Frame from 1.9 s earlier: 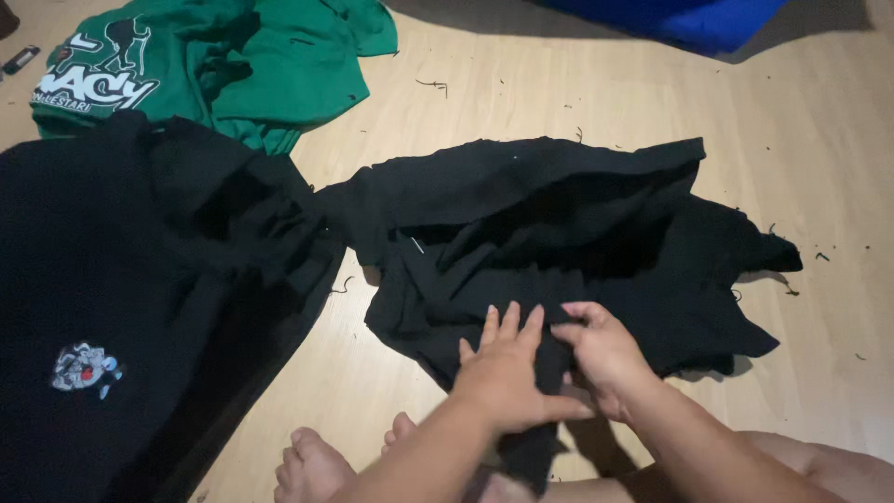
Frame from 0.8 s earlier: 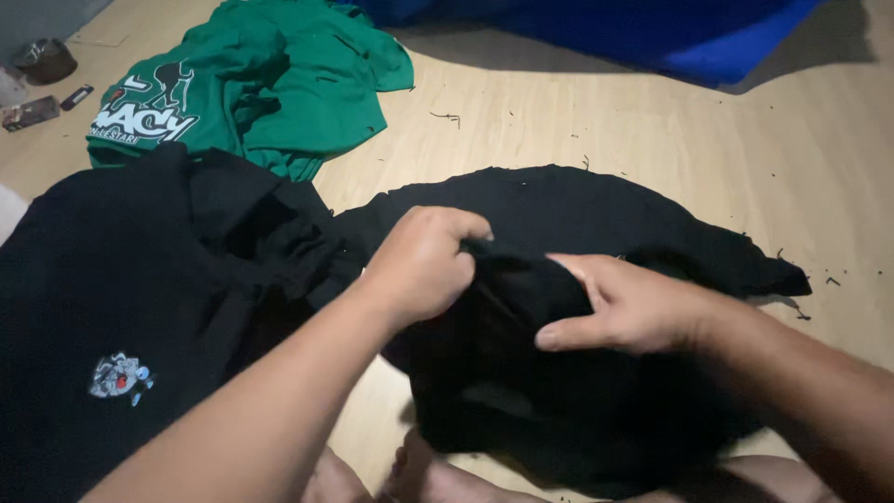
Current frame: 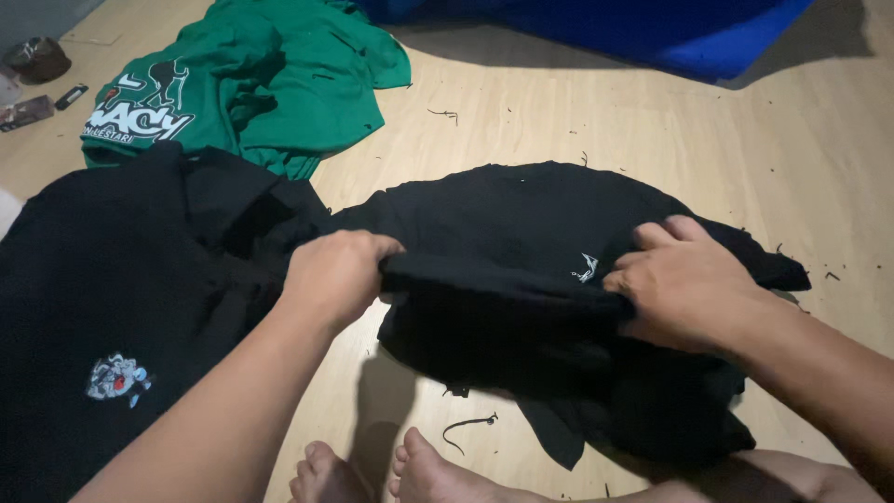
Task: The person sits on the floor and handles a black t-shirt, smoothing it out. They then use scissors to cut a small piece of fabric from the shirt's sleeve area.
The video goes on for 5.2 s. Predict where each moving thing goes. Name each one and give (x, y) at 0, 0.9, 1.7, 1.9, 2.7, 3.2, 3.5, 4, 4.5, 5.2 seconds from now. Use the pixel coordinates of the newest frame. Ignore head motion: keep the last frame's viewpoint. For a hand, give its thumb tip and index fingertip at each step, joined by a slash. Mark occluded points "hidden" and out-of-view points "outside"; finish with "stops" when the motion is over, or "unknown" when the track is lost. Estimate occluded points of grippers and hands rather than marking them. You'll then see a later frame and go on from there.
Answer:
black t-shirt: (559, 342) (583, 328) (559, 327) (559, 335) (566, 334) (563, 336) (583, 321) (642, 284) (566, 299) (534, 314)
left hand: (374, 298)/(402, 278) (389, 276)/(395, 245) (383, 285)/(399, 260) (423, 274)/(473, 256) (518, 311)/(511, 236) (450, 282)/(446, 253) (459, 293)/(399, 317) (586, 363)/(546, 348) (461, 264)/(404, 212) (409, 318)/(370, 316)
right hand: (611, 332)/(635, 326) (740, 296)/(744, 293) (648, 335)/(669, 279) (608, 286)/(641, 197) (542, 254)/(542, 252) (597, 293)/(587, 291) (636, 182)/(620, 180) (772, 138)/(725, 129) (776, 267)/(756, 276) (666, 308)/(666, 307)

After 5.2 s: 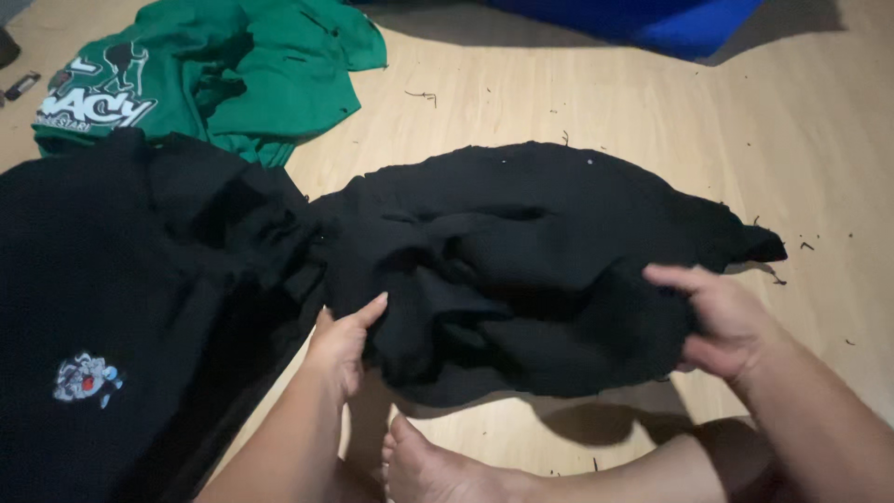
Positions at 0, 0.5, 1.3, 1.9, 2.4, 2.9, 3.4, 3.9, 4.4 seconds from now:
black t-shirt: (517, 293) (514, 254) (520, 237) (527, 295) (549, 315) (571, 314) (588, 327) (574, 324) (553, 297)
left hand: (391, 302)/(351, 304) (341, 200)/(258, 176) (307, 173)/(290, 157) (374, 283)/(373, 297) (434, 273)/(434, 270) (395, 310)/(371, 349) (435, 292)/(414, 284) (392, 268)/(403, 276) (291, 182)/(295, 202)
right hand: (647, 281)/(647, 280) (688, 213)/(697, 217) (745, 176)/(754, 128) (756, 203)/(799, 196) (790, 238)/(792, 241) (802, 261)/(811, 240) (828, 220)/(822, 202) (815, 251)/(792, 223) outside

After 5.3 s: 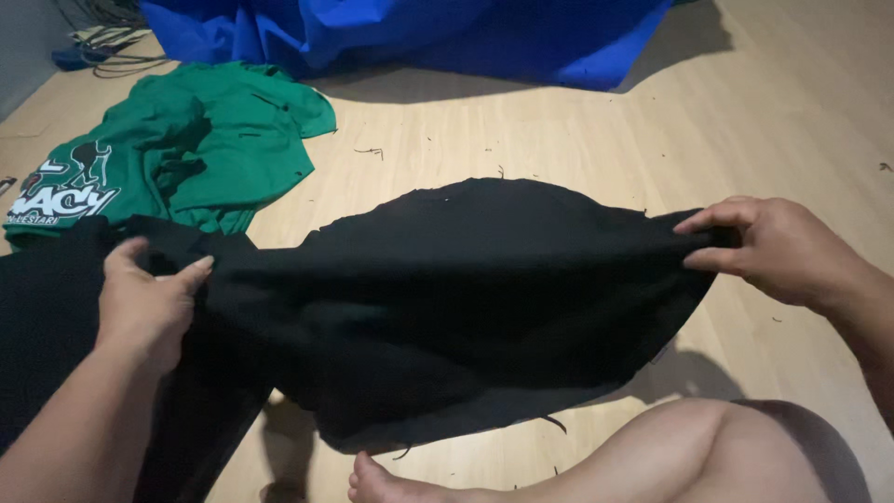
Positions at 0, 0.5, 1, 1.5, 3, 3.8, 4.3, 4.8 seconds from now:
black t-shirt: (447, 328) (445, 336) (469, 325) (470, 311) (468, 286) (403, 310) (251, 343) (127, 419)
left hand: (209, 264)/(147, 250) (224, 314)/(190, 269) (228, 305)/(231, 284) (228, 324)/(239, 305) (267, 315)/(288, 323) (243, 341)/(269, 333) outside outside
right hand: (693, 264)/(681, 242) (673, 272)/(658, 233) (701, 243)/(695, 237) (671, 268)/(665, 281) (625, 278)/(626, 276) (497, 284)/(488, 285) (336, 285)/(326, 262) (165, 330)/(160, 321)

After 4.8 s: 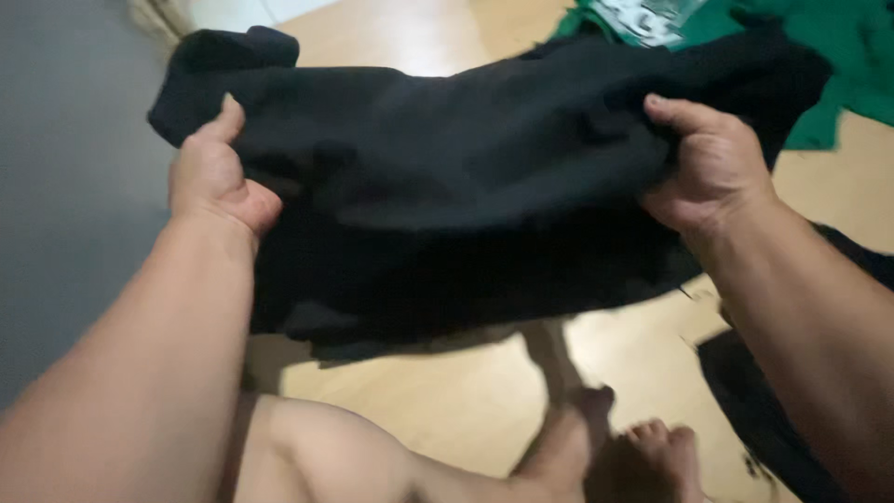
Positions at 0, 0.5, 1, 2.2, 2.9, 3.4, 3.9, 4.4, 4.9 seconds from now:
black t-shirt: (468, 161) (354, 138) (333, 161) (311, 185) (310, 169) (751, 133) stops
black t-shirt with star logo: (768, 405) (768, 405) (768, 405) (768, 405) (768, 405) (768, 405) (768, 405) (768, 405) outside
left hand: (232, 97)/(242, 84) (176, 172)/(186, 181) (135, 221)/(154, 219) (204, 344)/(118, 360) (327, 306)/(320, 246) (340, 342)/(338, 256) (482, 301)/(478, 241) (648, 293)/(643, 225) (648, 279)/(637, 276)
right hand: (647, 111)/(634, 99) (543, 138)/(538, 141) (541, 106)/(557, 110) (548, 130)/(572, 139) (438, 247)/(437, 206) (546, 246)/(521, 190) outside outside outside

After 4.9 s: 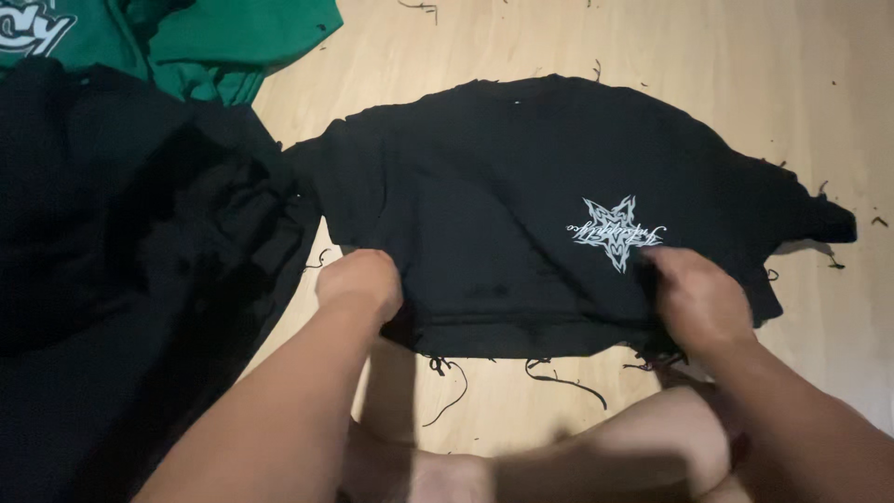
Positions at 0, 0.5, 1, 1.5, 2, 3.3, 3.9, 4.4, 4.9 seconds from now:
black t-shirt with star logo: (545, 210) (608, 206) (605, 212) (605, 212) (600, 233) (551, 181) (574, 199) (576, 242) (583, 235)
small black thread scissors: hidden hidden hidden hidden (831, 328) hidden hidden (619, 370) (657, 316)
left hand: (380, 301)/(383, 296) (484, 246)/(456, 246) (452, 200)/(443, 200) (435, 207)/(429, 196) (455, 325)/(459, 323) (550, 191)/(525, 182) (389, 208)/(387, 218) (429, 250)/(431, 254) (454, 224)/(451, 231)
right hand: (678, 295)/(650, 258) (604, 331)/(581, 296) (612, 320)/(610, 288) (656, 300)/(646, 287) (739, 284)/(720, 259) (516, 308)/(528, 308) (754, 253)/(756, 200) (707, 287)/(683, 308) (680, 261)/(667, 247)

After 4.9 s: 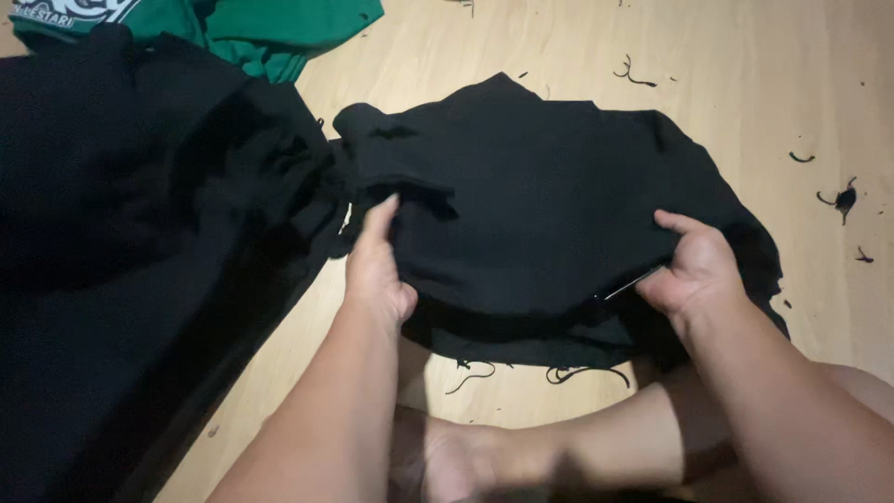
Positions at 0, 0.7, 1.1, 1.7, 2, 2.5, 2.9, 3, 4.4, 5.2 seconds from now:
black t-shirt with star logo: (538, 210) (559, 157) (555, 225) (548, 229) (527, 231) (545, 229) (555, 226) (556, 225) (533, 265) (532, 256)
small black thread scissors: (633, 284) hidden hidden hidden hidden (587, 262) hidden hidden (628, 150) (534, 230)
left hand: (404, 212)/(406, 219) (382, 127)/(382, 132) (364, 249)/(317, 230) (387, 256)/(361, 224) (374, 237)/(370, 222) (435, 230)/(435, 215) (513, 285)/(523, 257) (529, 293)/(521, 260) (476, 212)/(481, 223) (457, 245)/(468, 270)
right hand: (653, 222)/(639, 208) (706, 178)/(716, 175) (765, 217)/(796, 207) unknown

